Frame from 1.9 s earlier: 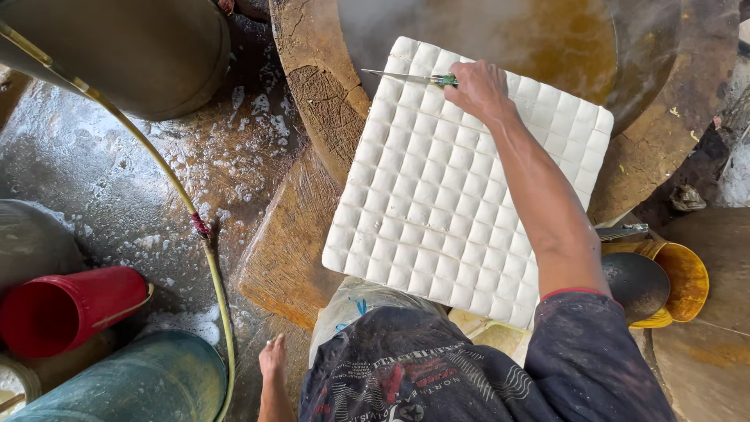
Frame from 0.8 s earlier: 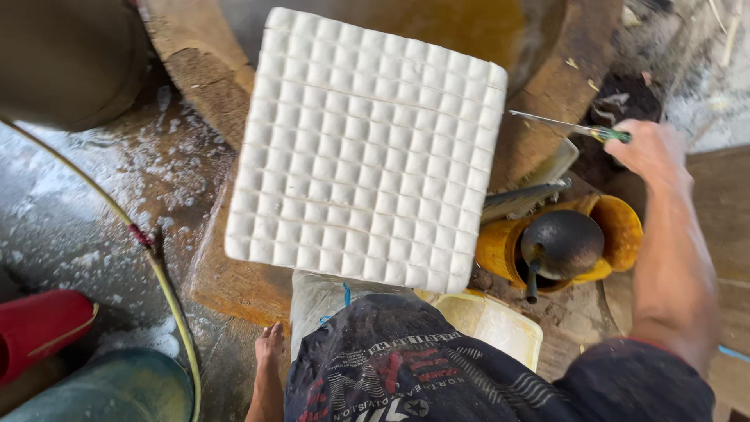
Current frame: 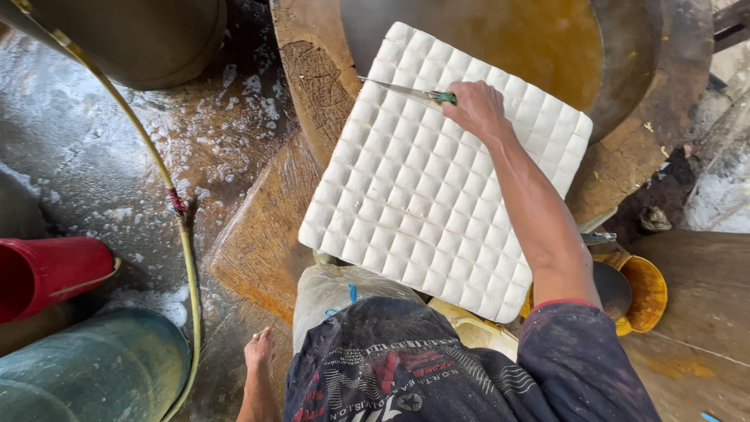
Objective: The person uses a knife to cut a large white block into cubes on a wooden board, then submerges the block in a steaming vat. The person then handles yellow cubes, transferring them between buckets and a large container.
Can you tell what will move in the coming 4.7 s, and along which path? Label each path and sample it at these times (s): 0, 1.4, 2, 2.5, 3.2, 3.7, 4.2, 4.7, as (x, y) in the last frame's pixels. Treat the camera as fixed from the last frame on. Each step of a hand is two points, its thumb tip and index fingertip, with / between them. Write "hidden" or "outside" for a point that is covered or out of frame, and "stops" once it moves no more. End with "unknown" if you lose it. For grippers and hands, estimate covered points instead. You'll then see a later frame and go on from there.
green-handled knife: (418, 93) (407, 107) (490, 149) (622, 219) (383, 128) (523, 189) (632, 247) (382, 151)
left hand: (271, 311)/(275, 318) (288, 283)/(291, 285) (302, 299)/(303, 308) (325, 296)/(322, 300) (280, 298)/(283, 301) (314, 295)/(312, 300) (322, 295)/(322, 301) (266, 283)/(265, 287)
right hand: (444, 104)/(451, 102) (437, 122)/(445, 122) (513, 163)/(518, 159) (645, 236)/(647, 228) (413, 136)/(423, 136) (550, 208)/(554, 206) (659, 267)/(660, 258) (416, 165)/(424, 166)

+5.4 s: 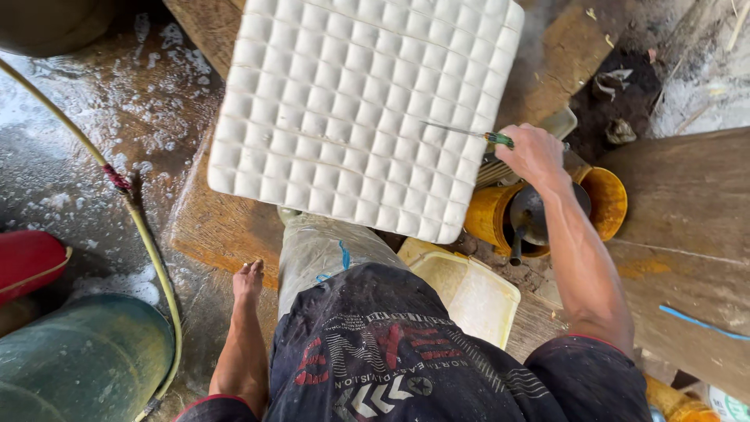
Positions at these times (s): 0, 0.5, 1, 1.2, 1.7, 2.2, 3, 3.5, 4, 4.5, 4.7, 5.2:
green-handled knife: (473, 134) (536, 148) (280, 96) (340, 111) (486, 158) (486, 160) (383, 151) (536, 206) (291, 150) (360, 169) (438, 191) (528, 217)
left hand: (264, 247)/(266, 254) (271, 263)/(271, 269) (218, 270)/(225, 274) (217, 267)/(223, 276) (183, 145)/(196, 151) (224, 112)/(226, 111) (235, 114)/(233, 124) (215, 114)/(226, 124) (233, 138)/(230, 139) (231, 140)/(225, 133) (225, 139)/(218, 136) (213, 149)/(212, 145)
right hand: (504, 148)/(503, 143) (567, 167)/(569, 160) (320, 108)/(331, 107) (368, 123)/(379, 121) (520, 175)/(519, 172) (519, 184)/(520, 170) (417, 165)/(421, 161) (566, 222)/(564, 217) (330, 164)/(331, 155) (392, 185)/(397, 178) (459, 205)/(465, 200) (555, 239)/(554, 227)

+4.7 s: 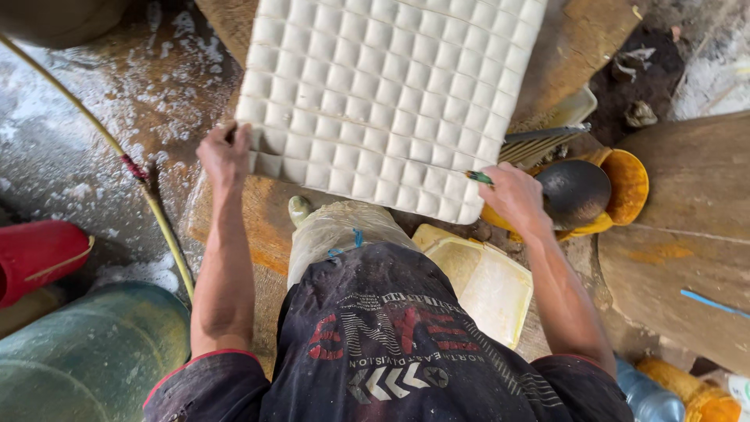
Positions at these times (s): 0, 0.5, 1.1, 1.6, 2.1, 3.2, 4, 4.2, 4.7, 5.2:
green-handled knife: (457, 172) (550, 197) (295, 155) (447, 202) (566, 177) (546, 70) stops
small white tofu cube: hidden hidden hidden hidden hidden (241, 158) (248, 159) (253, 163) (239, 166) (239, 129)
small white tofu cube: hidden hidden hidden hidden hidden (464, 214) (472, 218) (474, 222) (491, 228) (402, 143)
left hand: (245, 123)/(237, 120) (233, 132)/(232, 128) (245, 149)/(240, 144) (220, 143)/(229, 154) (213, 132)/(222, 147) (225, 138)/(235, 154) (252, 160)/(248, 153) (257, 167)/(245, 157) (226, 164)/(232, 160) (229, 127)/(236, 117)
right hand: (479, 186)/(485, 181) (579, 220)/(577, 207) (329, 172)/(335, 165) (486, 223)/(487, 219) (574, 208)/(580, 194) (487, 200)/(480, 200) (473, 207)/(499, 203) (488, 217)/(498, 213) (506, 223)/(496, 211) (415, 137)/(412, 125)

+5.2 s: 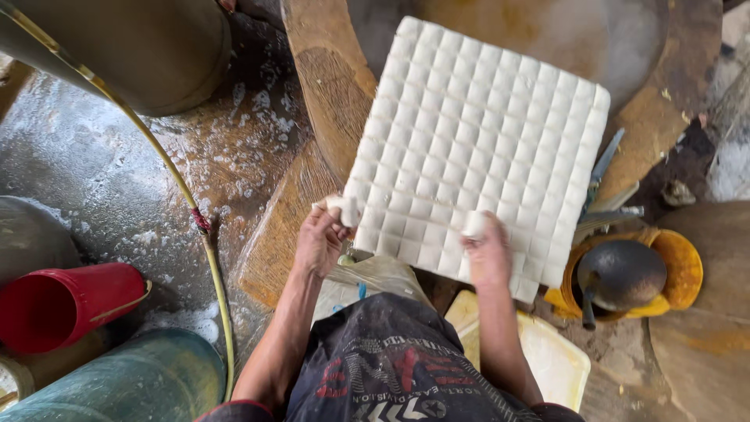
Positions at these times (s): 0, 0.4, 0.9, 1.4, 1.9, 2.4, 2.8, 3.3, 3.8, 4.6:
large white tofu block: (475, 158) (475, 158) (475, 158) (475, 158) (475, 158) (475, 158) (475, 158) (475, 158) (470, 151) (460, 164)
small white tofu cube: (343, 210) (280, 166) (229, 119) (295, 33) (385, 10) hidden hidden hidden hidden hidden
small white tofu cube: (475, 225) (327, 185) (255, 130) (305, 67) (392, 30) hidden hidden hidden hidden hidden
left hand: (337, 208)/(340, 198) (265, 161)/(275, 155) (210, 115)/(236, 109) (230, 14)/(250, 16) (171, 97)/(181, 113) (173, 114)/(183, 123) (207, 97)/(218, 102) (274, 163)/(291, 170) (318, 162)/(343, 187) (304, 161)/(323, 190)
right hand: (491, 222)/(486, 210) (326, 161)/(317, 162) (226, 120)/(237, 109) (308, 28)/(299, 32) (371, 0)/(376, 11) outside (344, 75)/(344, 80) (446, 275)/(437, 268) (596, 291)/(587, 278) (574, 255)/(539, 248)

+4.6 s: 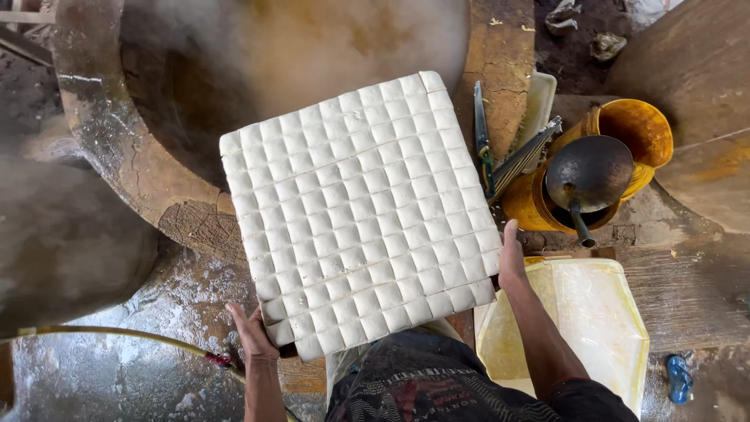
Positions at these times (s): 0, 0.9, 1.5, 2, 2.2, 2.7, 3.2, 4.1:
large white tofu block: (357, 213) (302, 166) (292, 126) (318, 112) (325, 113) (312, 106) (325, 104) (321, 104)
left hand: (228, 303)/(272, 301) (175, 232)/(225, 234) (177, 163)/(215, 170) (220, 124)/(251, 134) (229, 117)/(259, 135) (213, 94)/(234, 121) (232, 95)/(232, 125) (221, 74)/(228, 106)
right hand: (514, 217)/(487, 221) (436, 138)/(433, 162) (401, 91)/(396, 126) (414, 73)/(415, 109) (419, 74)/(421, 112) (412, 89)/(409, 124) (422, 78)/(420, 110) (420, 79)/(411, 108)

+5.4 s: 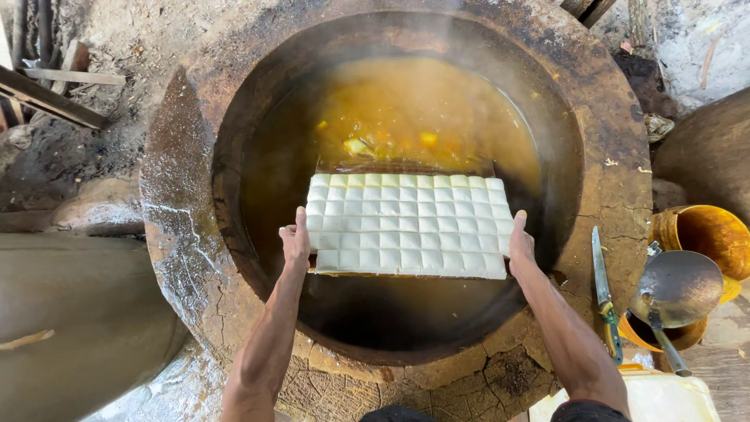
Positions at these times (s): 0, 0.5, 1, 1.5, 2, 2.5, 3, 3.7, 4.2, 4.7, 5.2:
large white tofu block: (408, 225) (413, 307) (416, 389) (421, 402) (417, 365) (407, 245) (400, 222) (403, 290) hidden hidden hidden
wooden board: (405, 171) (408, 257) (412, 330) (415, 338) (410, 297) (401, 179) (394, 170) (414, 263) (442, 381) outside outside
left hand: (302, 196)/(302, 218) (278, 312)/(276, 321) outside/(273, 421) (280, 348)/(297, 345) (298, 292)/(300, 316) (290, 171)/(296, 177) (308, 177)/(309, 170) (301, 276)/(301, 272) outside outside outside
right hand: (522, 202)/(498, 220) (562, 282)/(534, 292) (582, 383)/(549, 370) (548, 316)/(539, 315) (515, 268)/(531, 260) (510, 145)/(533, 140) (490, 156)/(489, 149) (505, 258)/(516, 237) (592, 295)/(590, 269) outside outside

